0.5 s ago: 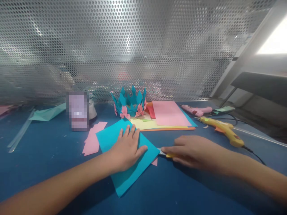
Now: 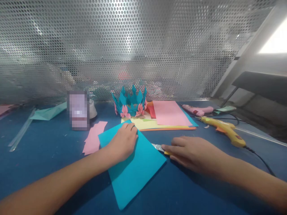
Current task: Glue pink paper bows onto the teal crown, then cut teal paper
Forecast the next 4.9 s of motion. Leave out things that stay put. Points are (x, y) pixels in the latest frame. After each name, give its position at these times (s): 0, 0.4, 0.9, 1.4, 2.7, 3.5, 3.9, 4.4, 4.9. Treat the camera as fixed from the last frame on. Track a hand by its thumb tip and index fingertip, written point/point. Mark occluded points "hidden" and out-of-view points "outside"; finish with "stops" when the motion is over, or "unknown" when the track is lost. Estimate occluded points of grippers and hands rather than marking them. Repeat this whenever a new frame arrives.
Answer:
yellow utility knife: (165, 152) (164, 151) (156, 145) (147, 135) (145, 127) (144, 127) (145, 126) (173, 136) (173, 136)
left hand: (138, 135)/(139, 135) (137, 137)/(136, 133) (136, 136)/(135, 132) (135, 136)/(135, 132) (135, 135)/(132, 125) (141, 137)/(136, 129) (140, 139)/(133, 128) (139, 136)/(130, 120) (130, 122)/(130, 121)
right hand: (172, 154)/(162, 150) (172, 153)/(164, 150) (163, 148)/(155, 143) (152, 137)/(148, 132) (149, 130)/(149, 130) (147, 130)/(145, 127) (150, 129)/(149, 128) (155, 145)/(138, 146) (159, 163)/(138, 157)

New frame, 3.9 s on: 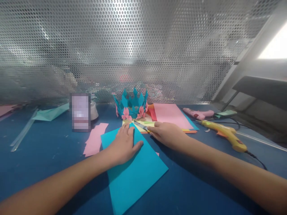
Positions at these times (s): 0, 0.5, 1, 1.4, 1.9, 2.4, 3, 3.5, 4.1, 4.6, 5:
yellow utility knife: (147, 129) (176, 139) stops
folded teal paper sheet: (133, 167) (133, 166) (132, 161) (136, 164) (139, 157) (155, 161) (156, 159) (144, 149) (145, 134) (147, 137) (148, 137)
left hand: (142, 142)/(135, 130) (140, 138)/(132, 123) (132, 125)/(132, 123) (133, 120)/(131, 127) (132, 117)/(132, 118) (138, 128)/(140, 122) (135, 142)/(141, 121) (145, 130)/(142, 136) (141, 126)/(140, 122) (137, 126)/(133, 124) (138, 127)/(134, 128)
right hand: (151, 132)/(150, 131) (156, 147)/(140, 148) (161, 165)/(140, 159) (155, 134)/(144, 127) (157, 135)/(150, 129) (160, 141)/(149, 131) (170, 144)/(160, 142) (153, 132)/(156, 135) (146, 132)/(142, 125) (146, 132)/(143, 129) (147, 133)/(144, 130)

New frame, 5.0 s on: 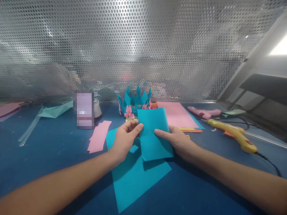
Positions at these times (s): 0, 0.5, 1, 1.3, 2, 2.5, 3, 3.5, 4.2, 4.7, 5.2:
folded teal paper sheet: (154, 134) (154, 135) (154, 135) (154, 134) (145, 144) (140, 148) stops
left hand: (144, 124)/(140, 125) (145, 125)/(140, 126) (144, 125)/(140, 126) (144, 125)/(140, 124) (136, 133)/(142, 133) (133, 135)/(139, 137) (134, 138)/(134, 139) (126, 162)/(131, 145) (121, 168)/(130, 144) (124, 165)/(132, 145) (126, 168)/(134, 145)
right hand: (154, 130)/(150, 127) (153, 131)/(150, 128) (153, 131)/(150, 128) (153, 131)/(149, 127) (153, 138)/(157, 121) (148, 160)/(136, 158) (149, 163)/(133, 161) (149, 164)/(133, 162) (148, 165)/(132, 163) (148, 167)/(131, 165) (150, 166)/(133, 165)

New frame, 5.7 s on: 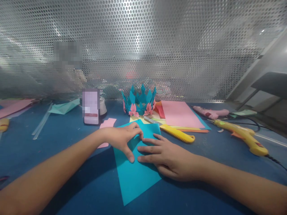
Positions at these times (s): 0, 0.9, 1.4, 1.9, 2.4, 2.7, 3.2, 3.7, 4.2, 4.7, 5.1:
left hand: (135, 165)/(141, 141) (131, 171)/(144, 141) (134, 167)/(144, 140) (136, 169)/(144, 141) (137, 169)/(145, 141) (137, 169)/(144, 141) (138, 168)/(145, 141) stops
right hand: (157, 166)/(138, 161) (153, 172)/(141, 163) (153, 167)/(142, 164) (153, 165)/(144, 163) (153, 168)/(143, 165) (153, 166)/(145, 165) (153, 165)/(145, 165) (155, 171)/(144, 167) (169, 164)/(181, 172) unknown

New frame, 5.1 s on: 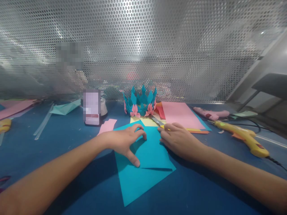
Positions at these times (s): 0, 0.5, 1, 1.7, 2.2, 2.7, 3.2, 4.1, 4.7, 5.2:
yellow utility knife: (163, 127) (163, 127) (168, 128) (170, 130) (180, 139) (180, 163) (180, 155) (175, 153) (174, 161) (175, 161)
folded teal paper sheet: (151, 148) (151, 148) (150, 146) (142, 147) (134, 148) (134, 149) (136, 149) (140, 156) (141, 165) (140, 165)
left hand: (139, 171)/(146, 141) (139, 170)/(146, 142) (140, 168)/(164, 166) (150, 144)/(152, 144) (144, 136)/(140, 137) (144, 135)/(141, 137) (143, 135)/(141, 138) (154, 147)/(155, 145) (154, 157)/(158, 151) (154, 158)/(158, 152)
right hand: (160, 139)/(163, 139) (168, 159)/(183, 166) (169, 132)/(166, 124) (173, 135)/(168, 126) (187, 145)/(175, 141) (185, 167)/(175, 165) (184, 159)/(177, 157) (178, 158)/(170, 154) (183, 165)/(171, 160) (183, 165)/(171, 159)

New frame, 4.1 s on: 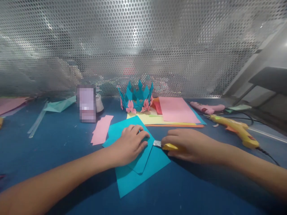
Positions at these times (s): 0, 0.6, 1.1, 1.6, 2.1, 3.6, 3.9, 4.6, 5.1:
yellow utility knife: (169, 147) (167, 155) (167, 155) (169, 154) (170, 154) (167, 150) (168, 150) (155, 140) (152, 138)
folded teal paper sheet: (134, 151) (134, 160) (134, 160) (133, 160) (134, 160) (142, 161) stops
left hand: (148, 142)/(149, 140) (147, 151)/(152, 146) (147, 152)/(152, 146) (144, 154)/(150, 147) (143, 155)/(144, 141) (139, 147)/(141, 137) (139, 149)/(138, 135) (139, 149)/(137, 135) (140, 150)/(135, 134)
right hand: (171, 152)/(164, 148) (176, 159)/(165, 154) (176, 159)/(165, 153) (177, 159)/(167, 155) (178, 156)/(166, 152) (176, 153)/(163, 149) (177, 152)/(164, 149) (160, 142)/(151, 140) (155, 140)/(149, 137)

